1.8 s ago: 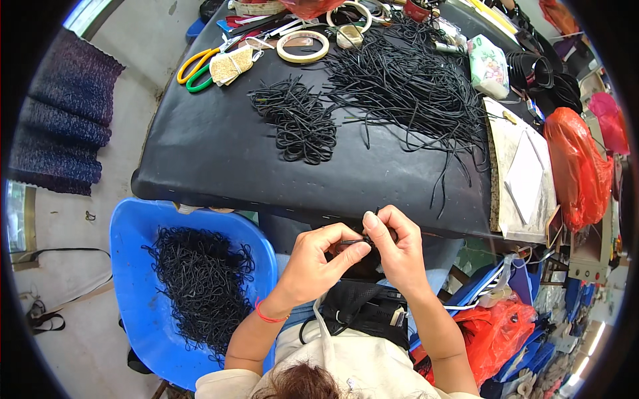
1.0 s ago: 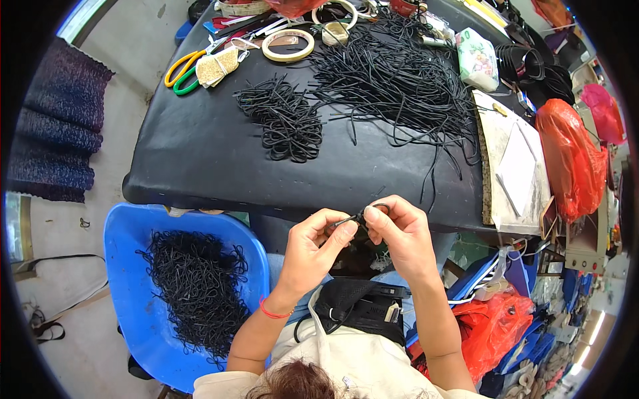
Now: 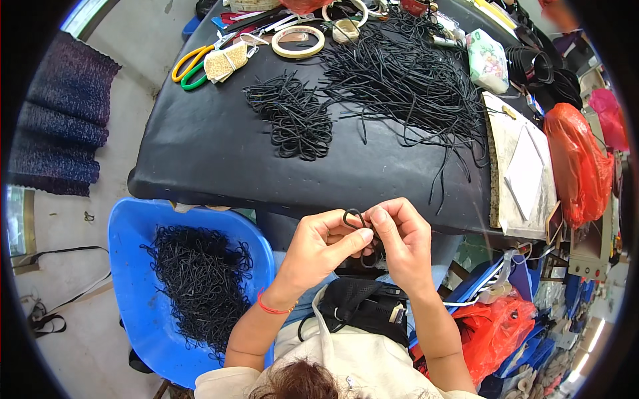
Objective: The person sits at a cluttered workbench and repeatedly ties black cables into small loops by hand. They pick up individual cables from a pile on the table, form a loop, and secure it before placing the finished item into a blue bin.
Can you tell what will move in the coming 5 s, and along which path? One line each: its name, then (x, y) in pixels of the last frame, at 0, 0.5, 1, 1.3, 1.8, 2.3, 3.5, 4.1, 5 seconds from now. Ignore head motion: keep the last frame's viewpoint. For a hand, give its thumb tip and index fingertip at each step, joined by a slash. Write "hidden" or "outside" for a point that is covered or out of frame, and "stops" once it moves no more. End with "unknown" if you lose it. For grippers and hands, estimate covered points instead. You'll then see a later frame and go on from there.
black cord: (366, 225) (358, 209) (365, 215) (365, 218) (370, 223) (371, 212) hidden hidden hidden
black cord: hidden hidden hidden hidden hidden hidden (364, 200) (335, 186) (364, 218)
left hand: (367, 232)/(371, 230) (354, 215)/(358, 209) (361, 222)/(363, 220) (361, 223)/(362, 224) (370, 228)/(370, 224) (336, 194)/(366, 204) (343, 223)/(345, 216) (327, 193)/(337, 188) (346, 229)/(351, 211)
right hand: (377, 211)/(371, 215) (383, 201)/(379, 199) (374, 226)/(370, 218) (379, 229)/(370, 221) (378, 210)/(382, 223) (416, 189)/(377, 208) (389, 194)/(391, 184) (358, 208)/(356, 191) (390, 203)/(387, 195)

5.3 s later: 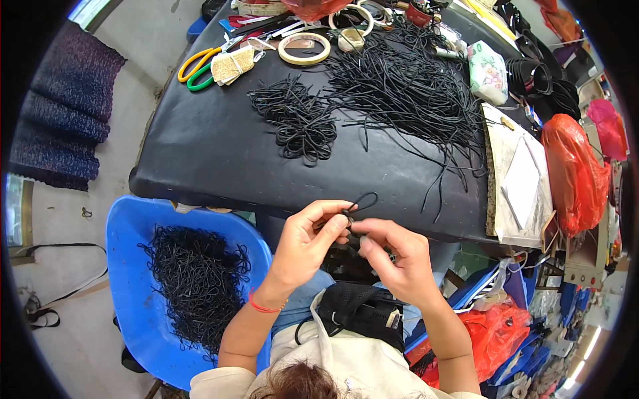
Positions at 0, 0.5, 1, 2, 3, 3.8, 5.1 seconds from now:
black cord: (352, 211) (355, 215) (351, 230) (360, 245) (363, 223) (370, 230) (367, 221)
left hand: (345, 222)/(352, 206) (348, 225)/(346, 208) (348, 241)/(341, 225) (361, 256)/(359, 254) (359, 230)/(361, 228) (371, 238)/(374, 229) (328, 208)/(358, 213)
right hand: (364, 244)/(358, 228) (357, 223)/(362, 225) (360, 221)/(359, 219) (365, 224)/(364, 238) (372, 230)/(369, 226) (377, 223)/(373, 218) (418, 200)/(375, 215)

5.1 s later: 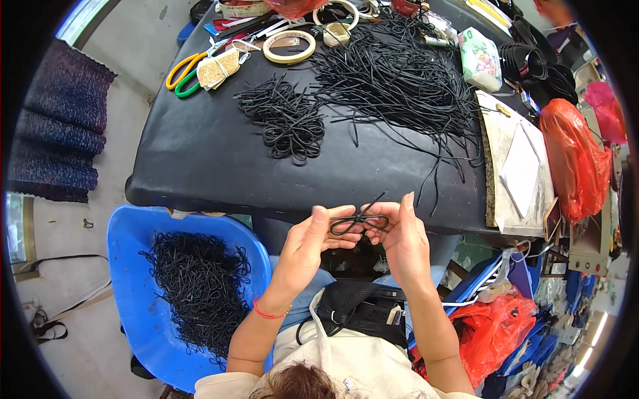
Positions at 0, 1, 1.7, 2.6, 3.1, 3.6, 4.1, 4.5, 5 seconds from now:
black cord: hidden (403, 180) (360, 175) (360, 204) (354, 208) (365, 225) (353, 217) (354, 215) (361, 231)
left hand: (319, 207)/(351, 210) (378, 189)/(388, 164) (356, 208)/(368, 201) (358, 214)/(358, 201) (346, 215)/(355, 213) (356, 236)/(363, 221) (343, 220)/(346, 207) (347, 222)/(343, 209) (356, 240)/(346, 219)
right hand: (411, 194)/(368, 211) (417, 188)/(420, 174) (391, 199)/(390, 185) (369, 219)/(370, 209) (367, 219)/(368, 209) (386, 207)/(384, 199) (362, 241)/(348, 227) (359, 223)/(361, 227) (366, 210)/(362, 210)

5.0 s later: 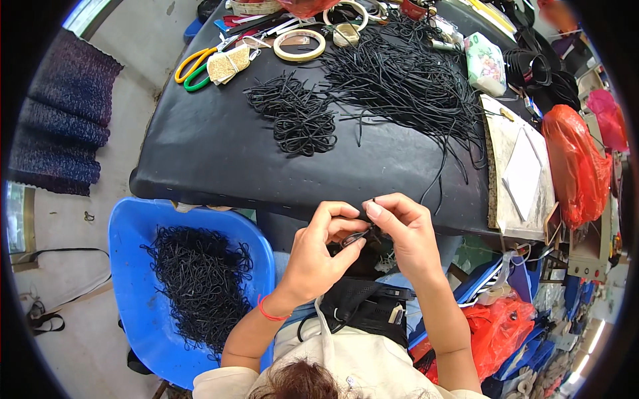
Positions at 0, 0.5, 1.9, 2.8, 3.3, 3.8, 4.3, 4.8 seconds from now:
black cord: (367, 228) (365, 229) (368, 229) (366, 221) (361, 208) (369, 216) (374, 224) (369, 222)
left hand: (362, 237)/(353, 216) (367, 237)/(366, 232) (366, 237)/(366, 235) (374, 228)/(384, 230) (363, 217)/(371, 213) (365, 224)/(367, 220) (369, 230)/(372, 223) (367, 225)/(367, 223)
right hand: (373, 208)/(368, 207) (371, 212)/(368, 222) (375, 216)/(373, 219) (380, 207)/(367, 206) (396, 188)/(379, 191) (379, 226)/(373, 217) (379, 206)/(379, 206) (373, 210)/(378, 224)

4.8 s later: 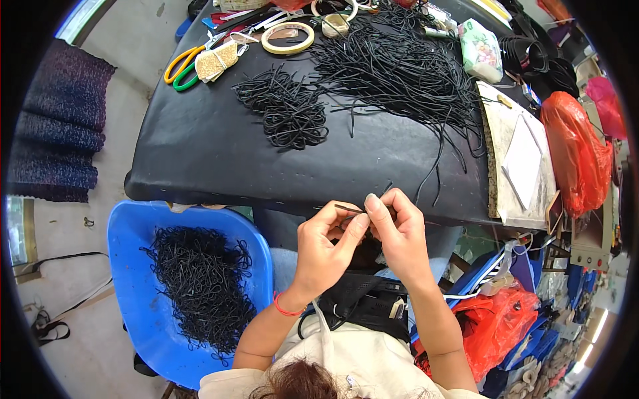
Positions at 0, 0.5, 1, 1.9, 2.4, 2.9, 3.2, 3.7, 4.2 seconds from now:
black cord: (365, 213) (364, 209) (311, 168) hidden hidden hidden hidden hidden hidden
black cord: hidden hidden hidden (367, 169) (334, 168) (332, 182) (340, 179) (346, 189) (351, 197)
left hand: (363, 217)/(363, 215) (346, 211)/(359, 203) (317, 175)/(317, 170) (342, 189)/(345, 180) (336, 176)/(341, 167) (319, 173)/(334, 175) (335, 189)/(343, 187) (337, 198)/(345, 180) (340, 201)/(341, 186)
right hand: (369, 201)/(375, 216) (400, 178)/(367, 195) (389, 168)/(385, 166) (395, 166)/(387, 146) (358, 180)/(348, 165) (366, 193)/(359, 175) (375, 196)/(369, 181) (366, 206)/(361, 193) (355, 217)/(356, 206)

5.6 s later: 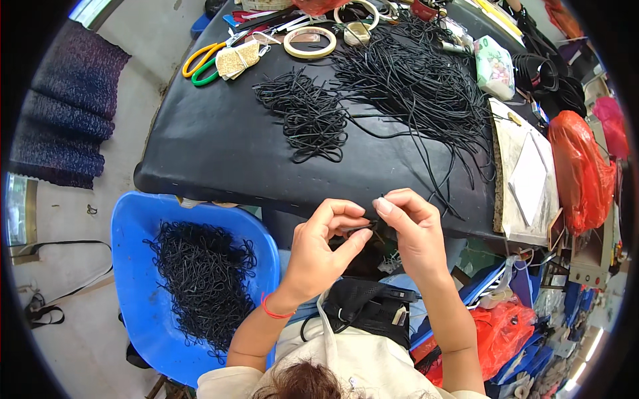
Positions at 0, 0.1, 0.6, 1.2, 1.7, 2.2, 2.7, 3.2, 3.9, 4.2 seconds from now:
black cord: (371, 225) (375, 226) (379, 226) (383, 228) (372, 216) (374, 214) (336, 165) (331, 153) (324, 154) (321, 154)
black cord: hidden hidden hidden hidden hidden hidden hidden (453, 152) (397, 182) (399, 217)
left hand: (367, 230)/(360, 210) (372, 234)/(369, 216) (374, 235)/(371, 232) (378, 240)/(382, 232) (365, 217)/(369, 219) (319, 192)/(367, 208) (334, 169)/(335, 166) (319, 150)/(328, 148) (364, 178)/(363, 141) (380, 228)/(387, 223)
right hand: (381, 207)/(376, 206) (383, 205)/(378, 207) (385, 207)/(381, 220) (397, 191)/(393, 205) (382, 213)/(382, 218) (414, 194)/(379, 210) (417, 169)/(422, 161) (453, 124)/(450, 125) (404, 198)/(405, 183) (419, 210)/(424, 193)

